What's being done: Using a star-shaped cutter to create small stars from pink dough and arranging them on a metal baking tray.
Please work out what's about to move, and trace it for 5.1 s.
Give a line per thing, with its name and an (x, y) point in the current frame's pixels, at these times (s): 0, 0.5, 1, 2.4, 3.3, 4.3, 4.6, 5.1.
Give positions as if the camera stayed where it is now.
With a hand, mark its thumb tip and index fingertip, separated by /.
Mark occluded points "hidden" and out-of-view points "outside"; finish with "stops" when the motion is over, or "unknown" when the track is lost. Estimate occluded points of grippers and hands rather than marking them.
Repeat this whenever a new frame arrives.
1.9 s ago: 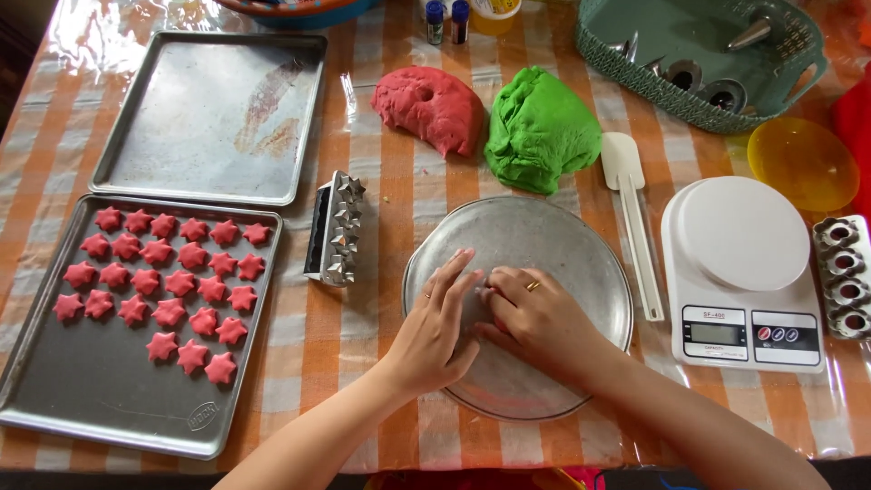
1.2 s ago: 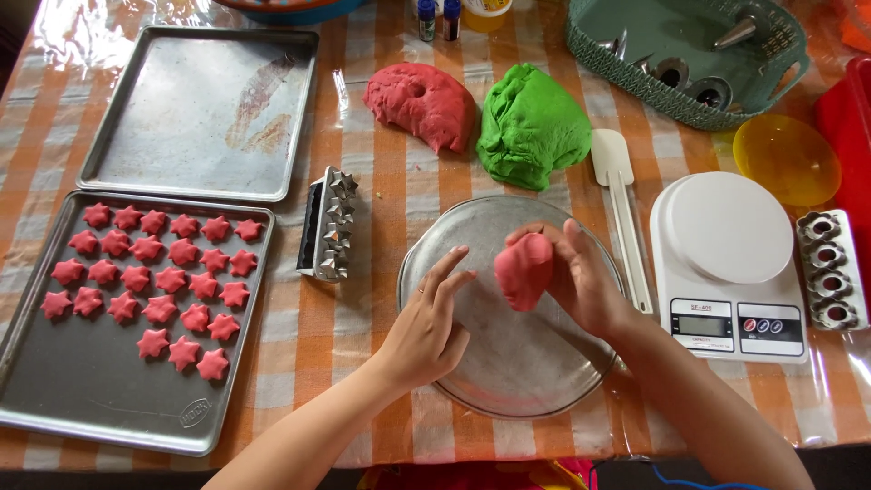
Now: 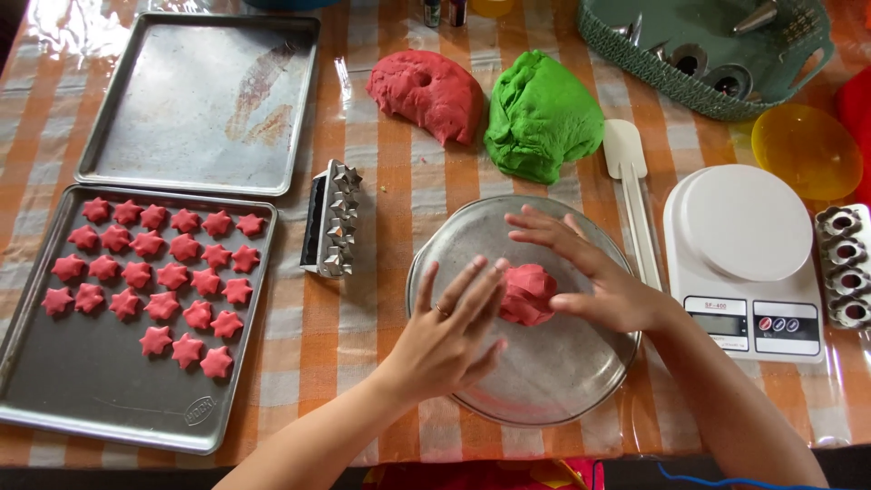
round metal plate: (524, 309) (524, 309) (524, 309) (524, 309) (524, 309) (524, 309) (524, 309) (529, 334)
left hand: (503, 343)/(505, 287) (512, 361)/(524, 322) (521, 371)/(512, 346) (507, 353)/(502, 352) (506, 353)/(504, 353) (506, 355)/(507, 351) (499, 355)/(507, 349) (483, 351)/(491, 350)
right hand: (536, 305)/(509, 240) (523, 272)/(506, 237) (517, 258)/(515, 219) (531, 319)/(537, 308) (531, 316)/(537, 310) (749, 174)/(734, 159) (506, 320)/(516, 240) (522, 281)/(523, 278)

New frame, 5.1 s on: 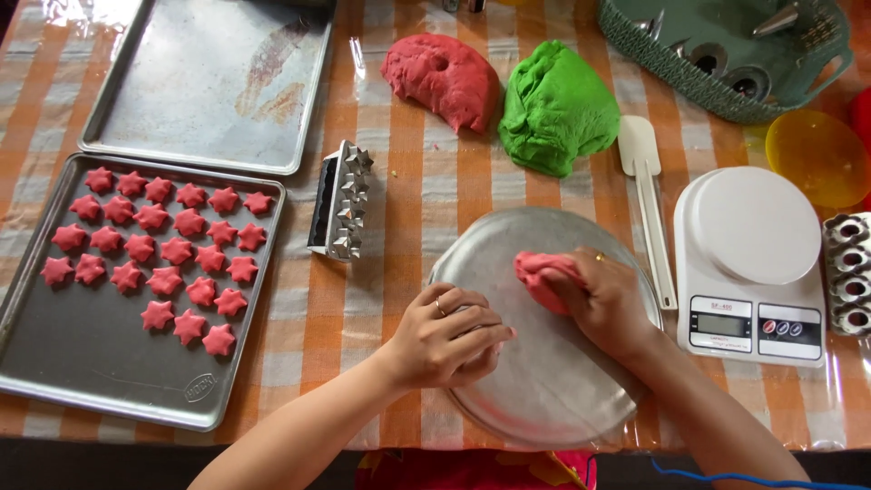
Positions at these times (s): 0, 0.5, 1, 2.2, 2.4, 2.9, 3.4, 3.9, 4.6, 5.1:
small piece of pink dough: (550, 279) (552, 294) (553, 241) (519, 329) (534, 325) (553, 303) (562, 276) (543, 290) (535, 288) (534, 273)
round metal plate: (543, 324) (544, 335) (542, 289) (549, 295) stops
left hand: (498, 338)/(505, 337) (520, 473)/(542, 413) (516, 390)/(525, 356) (517, 338)/(508, 306) (517, 335)/(512, 314) (516, 325)/(522, 300) (535, 345)/(544, 309) (532, 344)/(543, 322) (525, 341)/(525, 330) (532, 346)/(536, 321)
right hand: (537, 271)/(538, 269) (557, 267)/(563, 231) (562, 264)/(577, 217) (529, 320)/(531, 309) (552, 296)/(558, 292) (593, 247)/(599, 253) (568, 229)/(594, 216) (584, 293)/(563, 274) (549, 289)/(548, 264) (541, 320)/(549, 289)

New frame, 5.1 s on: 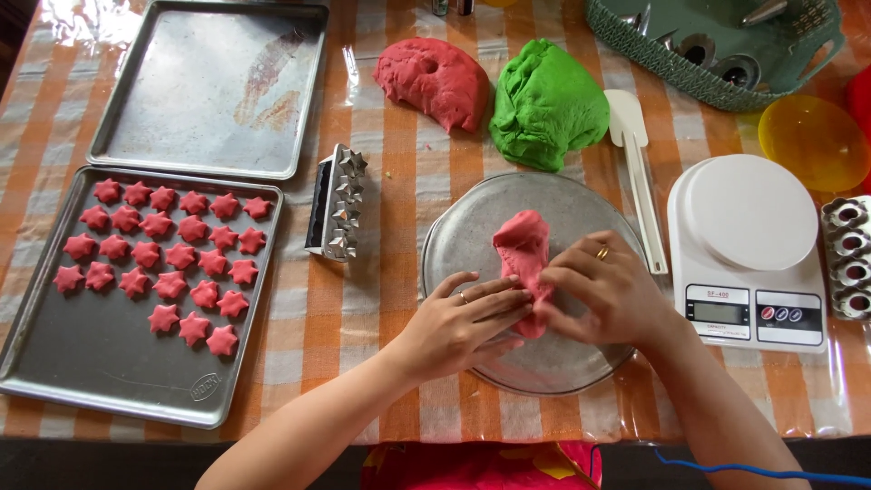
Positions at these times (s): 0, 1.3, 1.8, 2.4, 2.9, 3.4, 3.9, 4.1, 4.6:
small piece of pink dough: (525, 267) (511, 249) (515, 247) (519, 244) (531, 250) (525, 238) (532, 270) (538, 276) (554, 264)
left hand: (525, 338)/(528, 314) (507, 297)/(504, 270) (503, 287)/(501, 264) (502, 300)/(511, 263) (515, 277)/(526, 258) (512, 267)/(510, 224) (527, 302)/(516, 239) (526, 302)/(523, 264) (526, 289)/(539, 238)
right hand: (534, 313)/(541, 282) (516, 294)/(522, 279) (525, 297)/(522, 279) (519, 283)/(528, 256) (552, 251)/(550, 257) (537, 263)/(534, 229) (541, 282)/(548, 254) (535, 287)/(538, 265) (572, 242)/(561, 224)

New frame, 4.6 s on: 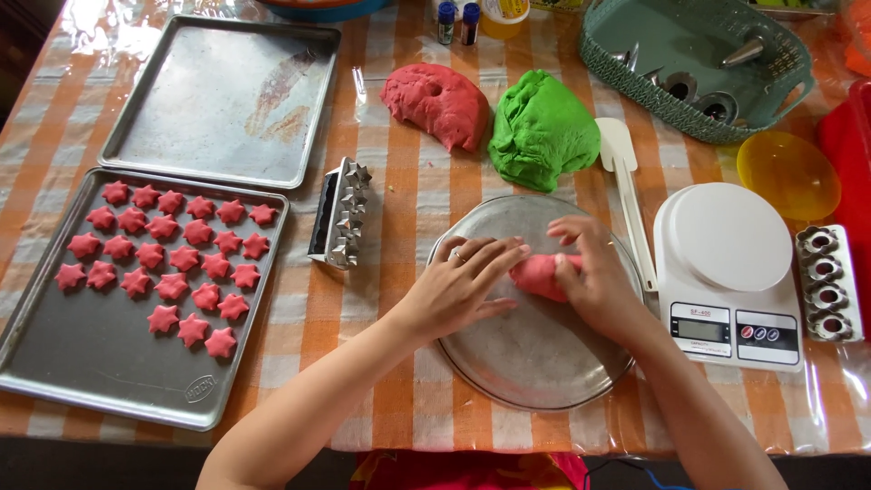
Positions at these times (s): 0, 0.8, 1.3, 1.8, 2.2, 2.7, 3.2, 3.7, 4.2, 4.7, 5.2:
small piece of pink dough: (546, 276) (554, 243) (553, 244) (555, 242) (552, 244) (553, 242) (522, 282) (519, 265) (528, 267) (523, 265) (520, 263)
left hand: (519, 300)/(532, 250) (509, 294)/(520, 253) (508, 294)/(518, 249) (507, 294)/(518, 249) (507, 294)/(517, 248) (506, 293)/(515, 247) (520, 314)/(519, 249) (511, 283)/(508, 244) (513, 284)/(518, 286) (513, 286)/(511, 296) (506, 284)/(504, 276)
right hand: (563, 257)/(553, 239) (534, 267)/(556, 216) (533, 267)/(550, 216) (536, 269)/(551, 218) (535, 270)/(550, 218) (536, 269)/(553, 218) (520, 333)/(529, 246) (533, 297)/(552, 250) (532, 293)/(529, 284) (531, 292)/(532, 295) (528, 299)/(534, 278)

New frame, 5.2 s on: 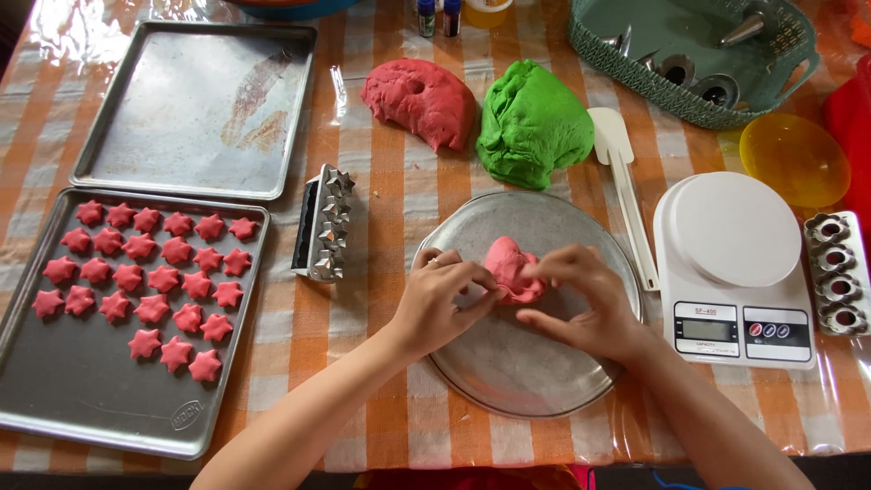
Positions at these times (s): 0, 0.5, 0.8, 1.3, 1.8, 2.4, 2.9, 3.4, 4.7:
small piece of pink dough: (513, 271) (512, 270) (511, 277) (527, 299) (520, 303) (515, 301) (513, 296) (516, 293) (516, 324)
left hand: (499, 293)/(496, 285) (513, 313)/(503, 295) (511, 314)/(486, 263) (505, 307)/(520, 285) (513, 322)/(513, 278) (503, 298)/(505, 306) (511, 322)/(508, 277) (504, 299)/(509, 275) (480, 323)/(491, 229)
right hand: (523, 309)/(528, 287) (529, 306)/(532, 296) (533, 299)/(531, 290) (538, 300)/(529, 262) (529, 328)/(522, 260) (533, 298)/(516, 290) (514, 321)/(519, 272) (517, 301)/(514, 290) (622, 333)/(575, 272)

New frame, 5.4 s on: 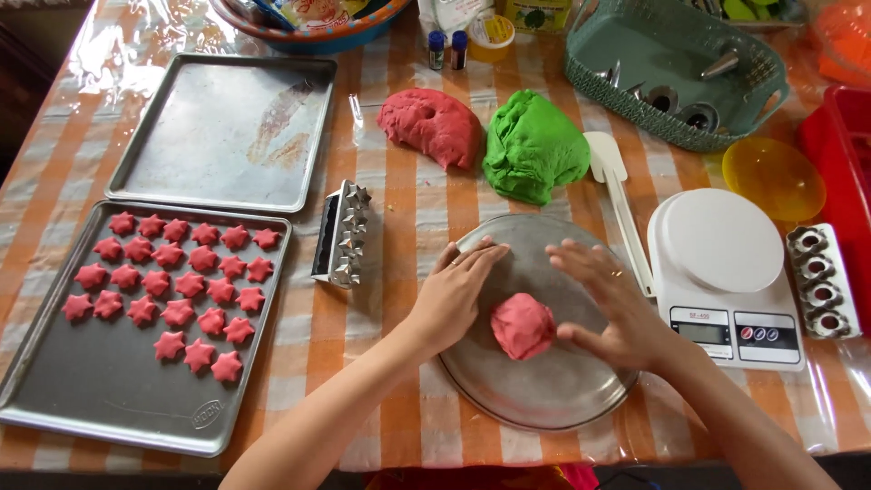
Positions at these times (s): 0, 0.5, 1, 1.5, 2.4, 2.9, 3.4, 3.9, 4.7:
small piece of pink dough: (523, 325) (505, 311) (500, 259) (494, 284) (483, 334) (501, 339) (522, 344) (508, 280) (503, 278)
round metal plate: (535, 320) (505, 304) (498, 296) (505, 323) (496, 314) (495, 309) stops
left hand: (467, 284)/(504, 247) (545, 338)/(540, 256) (552, 188)/(528, 184) (552, 332)/(570, 315) (507, 382)/(499, 318) (553, 313)/(550, 295) (530, 395)/(540, 340) (526, 251)/(505, 202) (517, 252)/(508, 219)
right hand: (546, 339)/(543, 264) (537, 233)/(528, 244) (548, 223)/(533, 235) (535, 242)/(529, 249) (528, 250)/(525, 248) (536, 243)/(527, 243) stops

